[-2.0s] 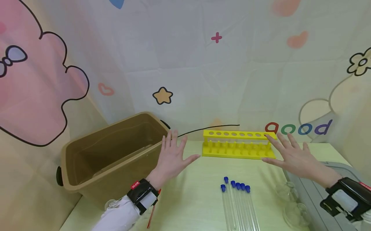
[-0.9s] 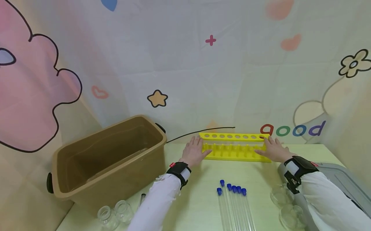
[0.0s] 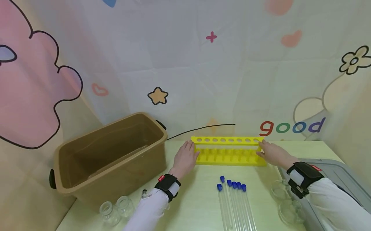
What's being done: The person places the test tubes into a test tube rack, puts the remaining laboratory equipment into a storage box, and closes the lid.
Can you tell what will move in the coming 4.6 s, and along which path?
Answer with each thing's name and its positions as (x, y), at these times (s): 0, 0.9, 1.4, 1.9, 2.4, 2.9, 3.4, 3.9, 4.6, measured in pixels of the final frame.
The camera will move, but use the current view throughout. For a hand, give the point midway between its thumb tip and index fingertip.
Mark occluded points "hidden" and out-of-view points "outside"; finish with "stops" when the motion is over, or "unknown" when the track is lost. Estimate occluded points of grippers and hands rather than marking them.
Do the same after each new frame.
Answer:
yellow test tube rack: (228, 151) (225, 155) (225, 157) (224, 161) stops
right hand: (255, 147) (253, 145) (254, 148) (254, 150) (253, 151) (254, 149) (238, 158) (241, 182) (251, 190)

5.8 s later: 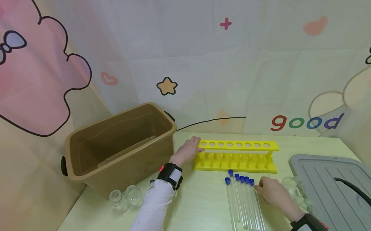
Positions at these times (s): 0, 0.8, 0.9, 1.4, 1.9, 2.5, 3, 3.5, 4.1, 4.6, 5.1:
glass test tube with blue cap: (258, 206) (263, 205) (263, 205) (262, 190) (248, 157) (225, 135) (213, 130) (206, 131) (204, 138) (205, 143) (204, 147)
right hand: (255, 185) (256, 184) (256, 184) (256, 168) (247, 138) (228, 120) (215, 118) (209, 121) (206, 125) (206, 130) (206, 134)

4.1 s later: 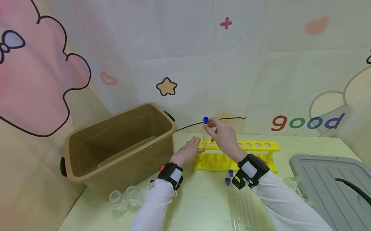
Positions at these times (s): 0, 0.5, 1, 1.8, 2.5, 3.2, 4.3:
glass test tube with blue cap: (205, 138) (205, 143) (205, 147) stops
right hand: (206, 125) (207, 130) (207, 134) (212, 135) (231, 155) (245, 176) (249, 182)

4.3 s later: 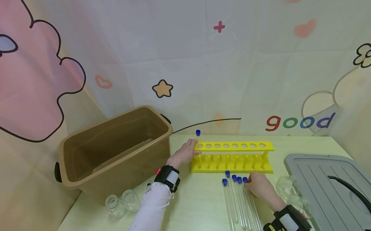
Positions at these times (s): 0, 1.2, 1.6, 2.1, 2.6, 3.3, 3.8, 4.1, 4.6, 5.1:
glass test tube with blue cap: (253, 205) (239, 170) (232, 155) (221, 137) (212, 129) (209, 133) (209, 144) (209, 146) stops
right hand: (245, 182) (236, 144) (231, 132) (222, 119) (216, 114) (210, 120) (210, 130) (210, 133) (209, 136) (215, 137)

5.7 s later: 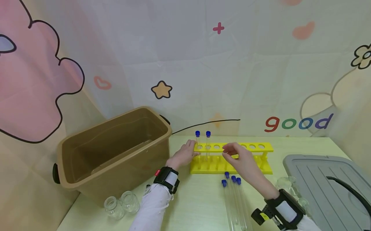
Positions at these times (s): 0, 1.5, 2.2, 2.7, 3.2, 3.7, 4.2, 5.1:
glass test tube with blue cap: (245, 206) (245, 205) (249, 199) (246, 192) (239, 175) (232, 144) (223, 132) (219, 141)
right hand: (223, 150) (240, 181) (239, 177) (237, 167) (234, 151) (233, 126) (225, 118) (220, 127)

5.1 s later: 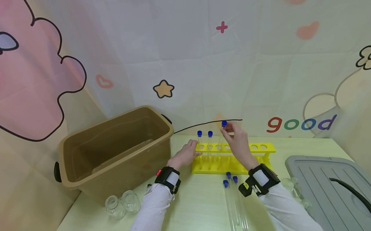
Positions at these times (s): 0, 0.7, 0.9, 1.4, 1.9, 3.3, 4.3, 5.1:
glass test tube with blue cap: (221, 141) (220, 149) stops
glass test tube with blue cap: (241, 205) (241, 205) (241, 205) (241, 205) (241, 205) (241, 205) (244, 204) (242, 191)
right hand: (222, 127) (221, 135) (221, 136) (221, 138) (233, 139) (238, 174) (237, 181) (235, 167)

